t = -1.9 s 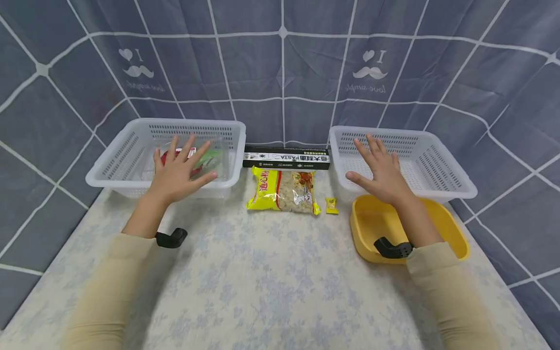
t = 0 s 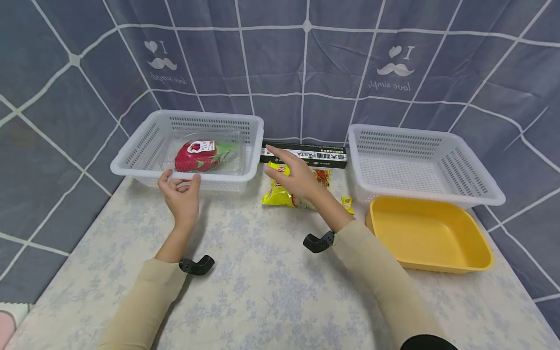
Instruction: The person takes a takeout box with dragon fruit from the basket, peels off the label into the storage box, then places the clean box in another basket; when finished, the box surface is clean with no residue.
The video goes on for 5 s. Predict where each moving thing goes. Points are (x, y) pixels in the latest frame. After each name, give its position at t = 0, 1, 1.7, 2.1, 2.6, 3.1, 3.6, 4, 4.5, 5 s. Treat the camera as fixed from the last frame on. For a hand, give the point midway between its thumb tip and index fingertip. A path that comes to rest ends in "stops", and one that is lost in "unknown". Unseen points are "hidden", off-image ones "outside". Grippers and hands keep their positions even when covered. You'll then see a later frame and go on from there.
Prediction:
clear plastic takeout box with dragon fruit: (205, 153) (205, 153) (205, 153) (199, 153) (194, 152) (197, 151) (199, 147) (201, 136) (209, 131) (229, 138)
white and red fruit label sticker: (201, 147) (201, 147) (201, 147) (197, 147) (187, 145) (190, 145) (192, 141) (194, 129) (206, 123) (229, 131)
right hand: (263, 157) (222, 137) (230, 136) (230, 145) (222, 145) (224, 142) (226, 138) (235, 129) (253, 127) (279, 135)

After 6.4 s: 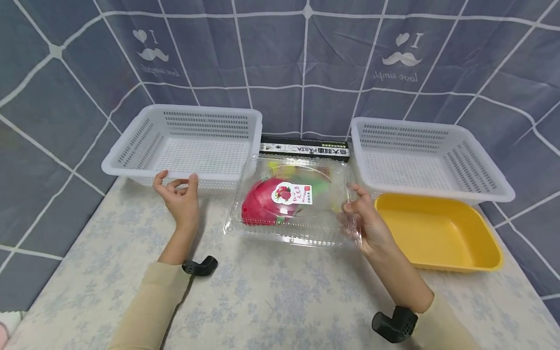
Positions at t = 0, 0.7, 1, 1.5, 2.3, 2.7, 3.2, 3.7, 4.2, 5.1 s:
clear plastic takeout box with dragon fruit: (294, 201) (305, 233) (302, 241) stops
white and red fruit label sticker: (292, 193) (301, 225) (299, 233) (299, 238) stops
left hand: (176, 172) (177, 173) (177, 172) (176, 171) (230, 204) (248, 219) (250, 223) stops
right hand: (346, 196) (349, 225) (345, 233) (345, 239) (345, 240) (345, 241) (348, 241) (350, 231) (323, 228) (303, 236)

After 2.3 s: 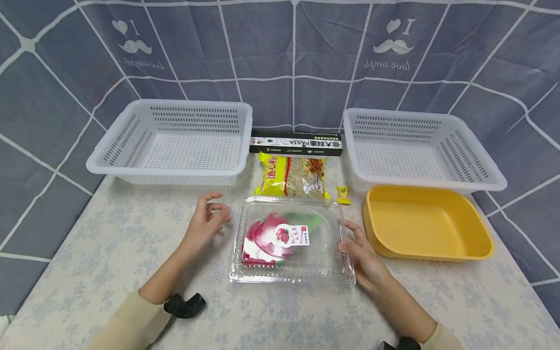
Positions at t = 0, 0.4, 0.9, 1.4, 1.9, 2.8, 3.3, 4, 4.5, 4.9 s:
left hand: (221, 201) (239, 216) (241, 220) stops
right hand: (337, 235) (337, 236) (340, 236) (342, 225) (314, 223) (294, 232) (295, 230) (295, 229) (299, 232) (299, 233)

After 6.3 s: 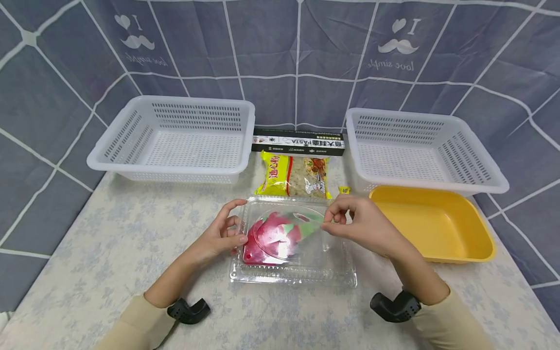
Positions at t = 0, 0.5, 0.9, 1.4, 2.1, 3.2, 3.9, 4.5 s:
white and red fruit label sticker: (307, 219) (341, 207) (360, 207) (385, 210) (399, 233) (399, 226) stops
right hand: (323, 228) (353, 215) (374, 214) (398, 218) (411, 235) (408, 225) (409, 223) (418, 208)

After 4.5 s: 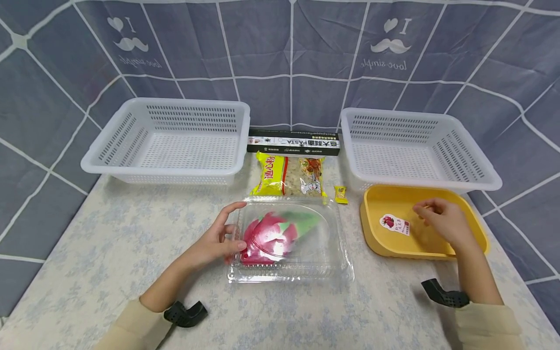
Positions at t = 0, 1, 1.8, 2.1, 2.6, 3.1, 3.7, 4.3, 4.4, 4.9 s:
clear plastic takeout box with dragon fruit: (291, 239) (298, 239) (306, 237) (310, 221) (317, 187) (340, 167) (366, 150) (387, 143) (392, 142) (404, 135)
left hand: (243, 225) (247, 233) (254, 233) (254, 220) (260, 185) (284, 161) (313, 139) (340, 125) (345, 123) (360, 119)
right hand: (413, 206) (438, 179) stops

